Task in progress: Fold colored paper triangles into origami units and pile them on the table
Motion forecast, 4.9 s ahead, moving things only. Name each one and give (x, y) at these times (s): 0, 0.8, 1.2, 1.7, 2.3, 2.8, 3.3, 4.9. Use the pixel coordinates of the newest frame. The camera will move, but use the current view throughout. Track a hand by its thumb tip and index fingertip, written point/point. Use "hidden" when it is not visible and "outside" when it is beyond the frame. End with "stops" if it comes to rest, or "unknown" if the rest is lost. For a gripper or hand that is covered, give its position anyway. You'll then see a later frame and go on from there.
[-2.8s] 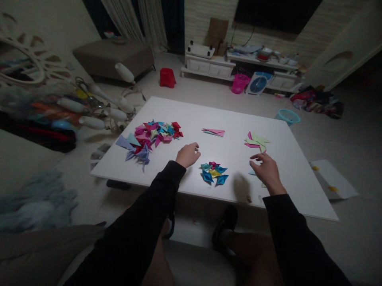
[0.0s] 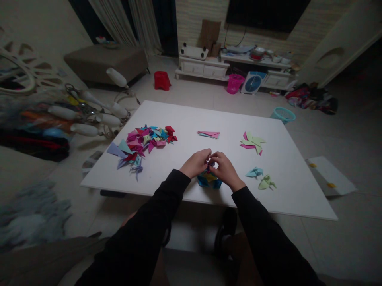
shiny purple origami piece: (210, 162) (208, 165) (209, 163) (208, 164) (208, 164) (238, 171) (227, 166) (214, 170)
left hand: (205, 164)/(209, 161) (205, 154)/(204, 152) (206, 155)/(206, 154) (205, 155)/(206, 153) (204, 155)/(206, 153) (204, 156)/(206, 153) (206, 157)/(208, 154) (156, 164)/(148, 162)
right hand: (210, 166)/(208, 166) (213, 166)/(212, 166) (214, 165)/(213, 166) (214, 165)/(213, 166) (214, 165)/(213, 167) (242, 173)/(242, 173) (232, 168)/(232, 168) (216, 167)/(216, 168)

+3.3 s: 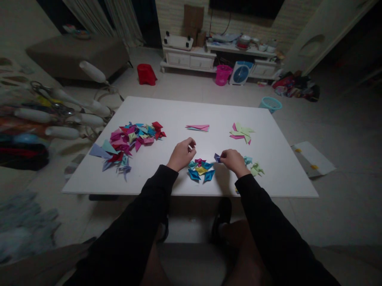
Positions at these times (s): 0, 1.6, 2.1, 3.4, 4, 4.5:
shiny purple origami piece: (218, 158) (205, 163) (208, 163) stops
shiny magenta origami piece: (148, 141) (148, 141) (148, 140) (203, 150) (208, 151) (216, 165)
left hand: (194, 150)/(196, 147) (144, 162)/(136, 161) (156, 152)/(154, 144) (194, 168)/(202, 157) (196, 162)/(203, 156) (194, 161)/(199, 153)
right hand: (222, 159)/(222, 159) (206, 160)/(207, 161) (208, 158)/(210, 160) (210, 151)/(210, 152) (209, 150)/(211, 153) (216, 165)/(219, 166)

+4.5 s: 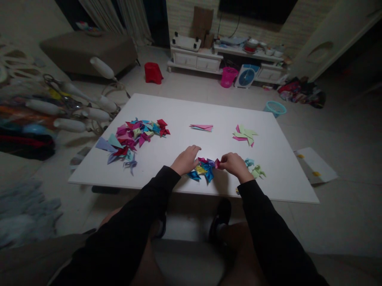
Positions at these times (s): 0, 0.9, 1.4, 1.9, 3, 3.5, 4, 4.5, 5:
shiny magenta origami piece: (218, 164) (217, 170) stops
lavender origami crane: (130, 164) (130, 164) (130, 164) hidden (200, 153) (215, 156) (247, 167) stops
left hand: (197, 159)/(203, 151) (191, 159)/(195, 151) (168, 152)/(157, 148) (154, 155)/(147, 154) (195, 157)/(198, 159) (194, 156)/(196, 160) (193, 153)/(196, 157) (191, 154)/(195, 156) (168, 145)/(160, 140)
right hand: (218, 165)/(221, 165) (216, 169)/(217, 167) (211, 162)/(213, 162) (211, 163)/(213, 162) (205, 154)/(205, 156) (220, 155)/(220, 156) (252, 170)/(250, 169) (248, 162)/(246, 160) (210, 157)/(209, 157)

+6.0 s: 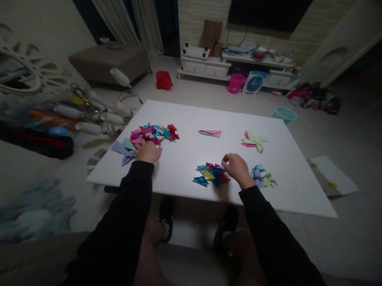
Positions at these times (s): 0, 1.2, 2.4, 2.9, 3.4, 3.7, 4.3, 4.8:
dark red origami piece: (143, 144) (198, 172) stops
pale blue origami crane: (146, 156) (146, 156) (146, 156) (143, 158) (160, 151) (216, 164) (218, 159) (219, 164)
left hand: (161, 148)/(151, 145) (196, 174)/(197, 175) (184, 157)/(186, 153) (150, 163)/(147, 162) (162, 155)/(162, 151) (213, 164)/(213, 164) (217, 154)/(215, 152) (217, 160)/(214, 157)
right hand: (224, 162)/(224, 163) (221, 163)/(221, 164) (217, 169)/(217, 171) (228, 183)/(228, 186) (220, 178)/(219, 179) (224, 166)/(221, 168) (220, 158)/(219, 160) (221, 162)/(220, 162)

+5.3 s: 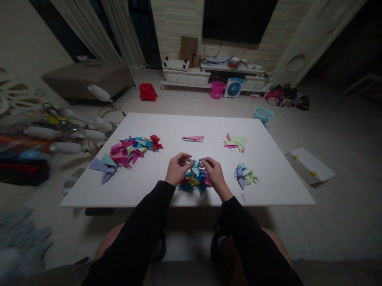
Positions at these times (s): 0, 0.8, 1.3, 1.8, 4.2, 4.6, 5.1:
pale blue origami crane: (196, 167) (194, 167) (197, 163) (199, 161) (248, 167) stops
shiny red origami crane: (158, 146) (158, 146) (158, 146) (158, 146) (157, 146) (191, 162) (195, 162)
left hand: (195, 163)/(192, 158) (194, 162)/(189, 158) (192, 162)/(190, 159) (197, 165)/(193, 162) (155, 153)/(155, 151) (170, 161)/(171, 156) (189, 160)/(189, 159)
right hand: (201, 162)/(198, 163) (198, 166)/(198, 163) (201, 163)/(203, 162) (202, 163)/(203, 164) (151, 153)/(152, 151) (188, 166)/(188, 165) (193, 160)/(194, 162)

